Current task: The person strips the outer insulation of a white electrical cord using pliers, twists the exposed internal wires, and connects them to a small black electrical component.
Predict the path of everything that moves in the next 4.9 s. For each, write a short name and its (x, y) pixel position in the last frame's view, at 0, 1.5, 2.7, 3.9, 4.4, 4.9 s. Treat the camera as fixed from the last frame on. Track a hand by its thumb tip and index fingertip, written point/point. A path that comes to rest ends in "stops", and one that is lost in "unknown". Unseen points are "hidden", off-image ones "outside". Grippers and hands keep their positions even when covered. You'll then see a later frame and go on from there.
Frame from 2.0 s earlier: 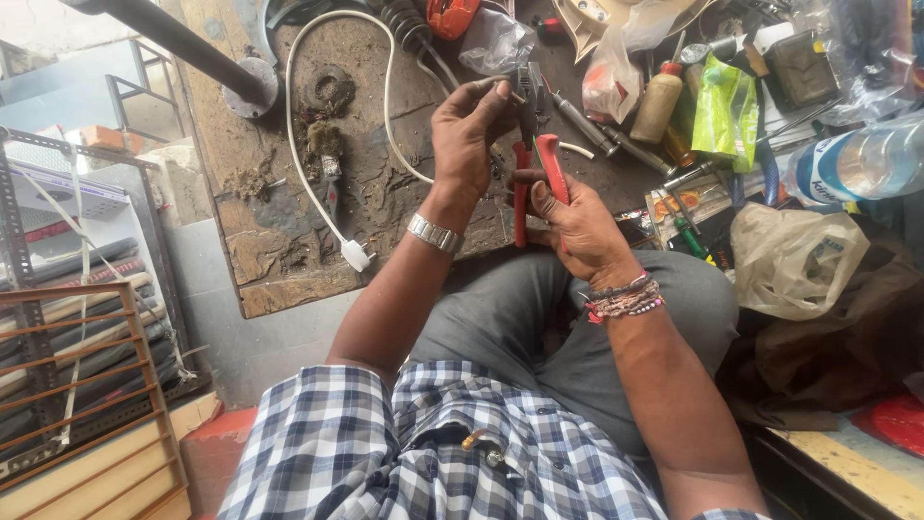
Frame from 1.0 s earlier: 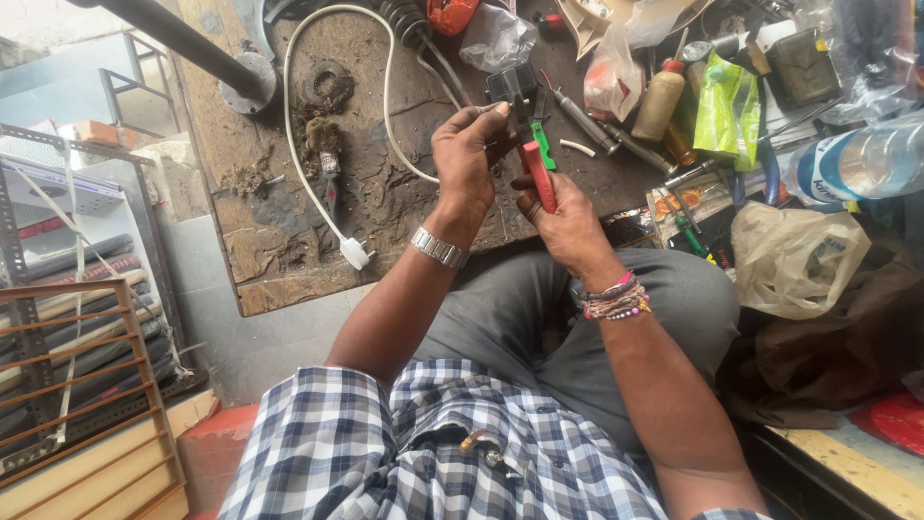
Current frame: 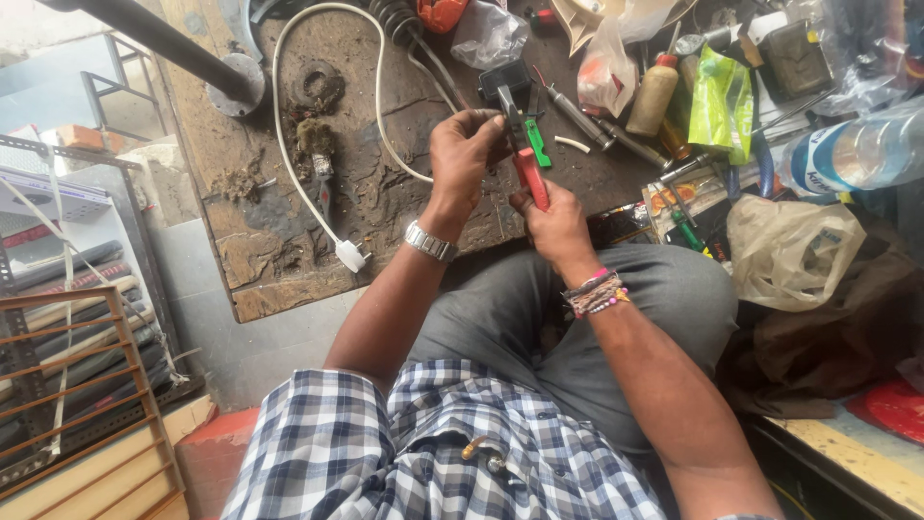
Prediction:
red-handled pliers: (524, 153) (501, 173) stops
white electrical cord with plug: (332, 6) (291, 37) (294, 31) stops
left hand: (499, 115)/(503, 115) (462, 159)/(458, 150) (486, 173)/(488, 163) (504, 162)/(504, 156) (504, 162)/(499, 163) (506, 173)/(514, 170)
right hand: (514, 197)/(517, 201) (511, 168)/(513, 159) (518, 171)/(515, 161) (517, 159)/(518, 149) (528, 154)/(530, 147) (524, 157)/(525, 171)

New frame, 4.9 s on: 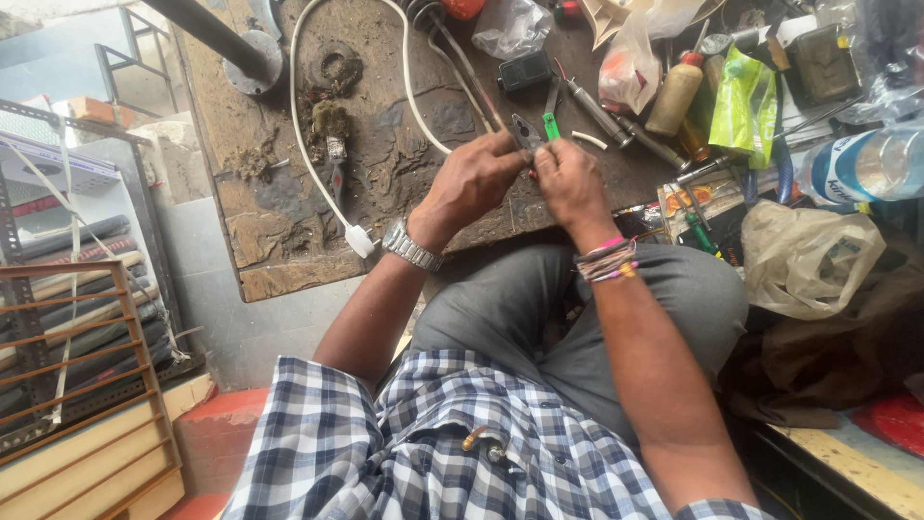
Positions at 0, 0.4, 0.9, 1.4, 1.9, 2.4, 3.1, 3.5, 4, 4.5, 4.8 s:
white electrical cord with plug: (313, 3) outside outside outside outside outside outside stops
left hand: (519, 162)/(527, 160) (511, 156)/(518, 151) (516, 151)/(521, 142) (523, 151)/(526, 138) (524, 143)/(522, 136) (525, 145)/(525, 135) (523, 139)/(522, 131) (522, 140)/(521, 132) (525, 141)/(521, 134) (526, 142)/(523, 133) (531, 149)/(530, 127)
right hand: (538, 148)/(537, 162) (529, 163)/(535, 145) (546, 138)/(534, 167) (538, 138)/(545, 153) (538, 151)/(542, 135) (545, 149)/(556, 123) (549, 144)/(554, 135) (552, 142)/(555, 133) (550, 143)/(552, 132) stops

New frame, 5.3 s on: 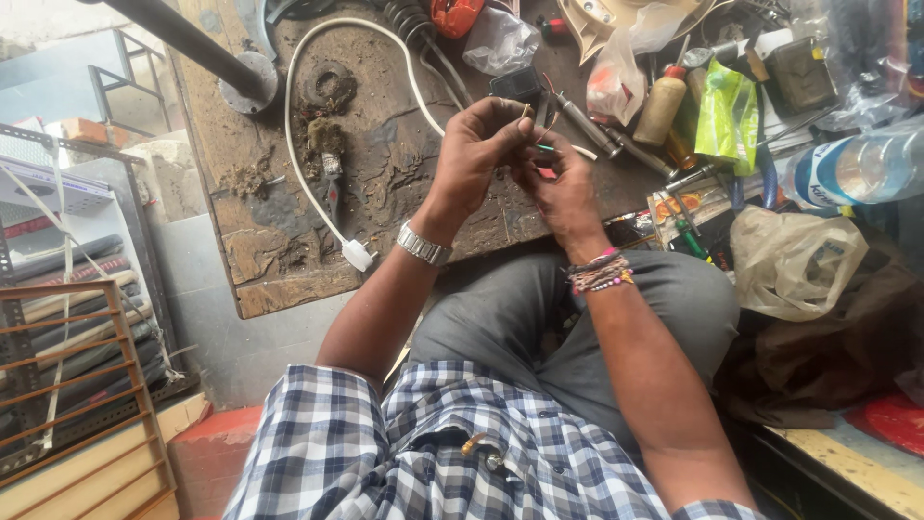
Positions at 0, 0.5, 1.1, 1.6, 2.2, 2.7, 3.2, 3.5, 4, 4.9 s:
left hand: (523, 120)/(527, 114) (534, 127)/(535, 121) (541, 134)/(539, 120) (541, 142)/(534, 132) (541, 144)/(539, 135) (528, 169)/(528, 156) (525, 172)/(518, 160) (522, 170)/(516, 161) (522, 170)/(512, 162) (522, 173)/(520, 151)
right hand: (522, 167)/(528, 138) (527, 154)/(523, 147) (529, 150)/(525, 144) (518, 154)/(525, 154) (531, 152)/(533, 145) (546, 157)/(547, 150) (543, 155)/(543, 152) (545, 159)/(541, 156) (537, 172)/(539, 158) (538, 173)/(539, 144)

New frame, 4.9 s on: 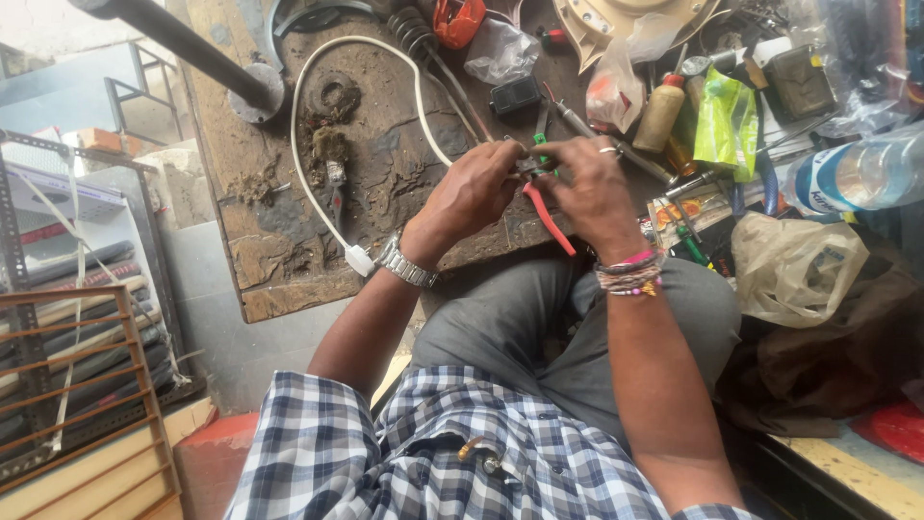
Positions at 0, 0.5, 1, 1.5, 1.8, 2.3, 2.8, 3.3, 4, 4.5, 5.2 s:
white electrical cord with plug: (351, 39) (349, 40) (347, 22) (322, 27) (343, 25) stops
left hand: (521, 180)/(518, 159) (528, 177)/(517, 173) (490, 179)/(472, 168) (487, 158)/(470, 161) (492, 170)/(491, 146) (492, 156)/(492, 142) (500, 144)/(501, 136) (499, 149)/(500, 143) (494, 134)/(494, 136) (503, 152)/(497, 151) (498, 151)/(489, 154)
right hand: (536, 180)/(537, 152) (542, 157)/(551, 157) (529, 207)/(552, 174) (561, 166)/(568, 153) (538, 163)/(538, 148) (527, 152)/(537, 149) (522, 147)/(532, 112) (526, 149)/(510, 174) (512, 169)/(531, 143) (515, 152)/(506, 168) (509, 163)/(510, 164)

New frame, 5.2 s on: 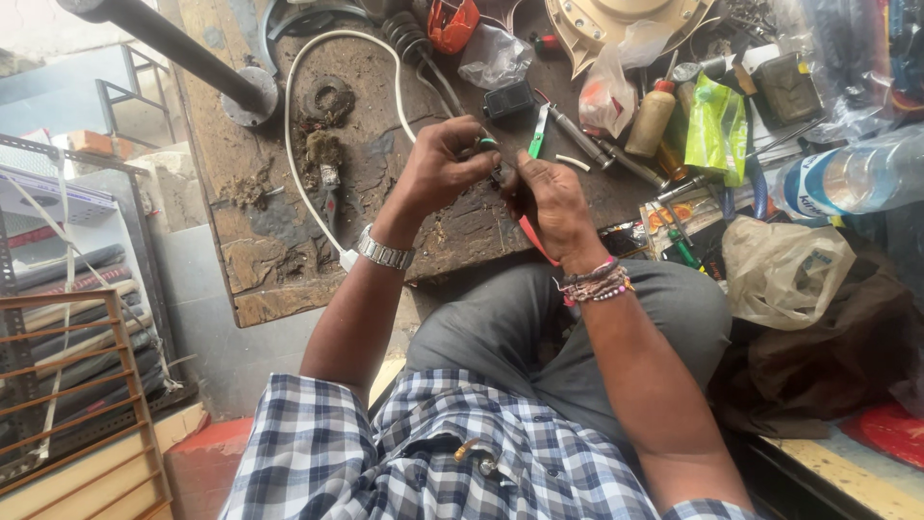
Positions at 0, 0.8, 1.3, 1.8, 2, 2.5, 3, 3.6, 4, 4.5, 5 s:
left hand: (495, 156)/(486, 158) (497, 154)/(491, 154) (497, 156)/(488, 161) (496, 155)/(488, 163) (488, 142)/(480, 152) (488, 137)/(485, 145) (491, 138)/(488, 144) (492, 135)/(485, 148) (493, 135)/(489, 145) (498, 135)/(500, 136) (502, 136)/(505, 135)
right hand: (507, 168)/(507, 169) (506, 170)/(519, 147) (516, 166)/(518, 175) (510, 161)/(514, 167) (524, 162)/(532, 154) (538, 148)/(544, 133) (537, 151)/(540, 137) (538, 151)/(542, 136) (534, 146)/(538, 138) (533, 152)/(535, 136) (530, 154)/(532, 136)

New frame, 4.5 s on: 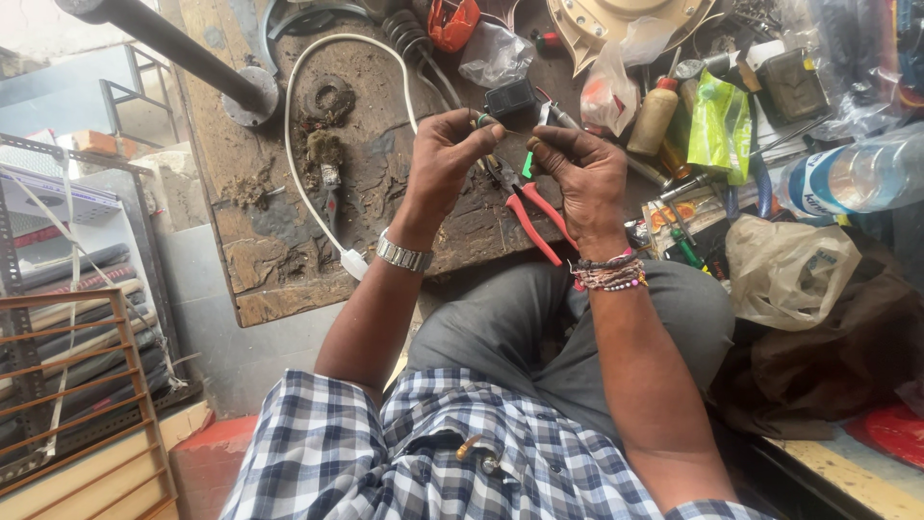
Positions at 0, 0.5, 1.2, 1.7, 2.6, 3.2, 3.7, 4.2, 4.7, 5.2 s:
red-handled pliers: (520, 194) (520, 194) (520, 194) (520, 194) (520, 194) (520, 194) (520, 194) (522, 190) (559, 154) (559, 154)
left hand: (498, 131)/(501, 131) (502, 131)/(505, 131) (509, 135)/(506, 140) (498, 162)/(496, 123) (509, 177)/(511, 121) (499, 174)/(501, 118) (519, 158)/(508, 161) (474, 158)/(465, 168) (496, 186)/(486, 190) (498, 183)/(489, 175)
right hand: (534, 148)/(536, 131) (531, 150)/(532, 131) (527, 152)/(529, 137) (528, 154)/(534, 140) (508, 173)/(517, 163) (520, 173)/(522, 147) (528, 152)/(536, 151) (522, 214)/(543, 177) (508, 193)/(508, 168) (517, 170)/(518, 166)

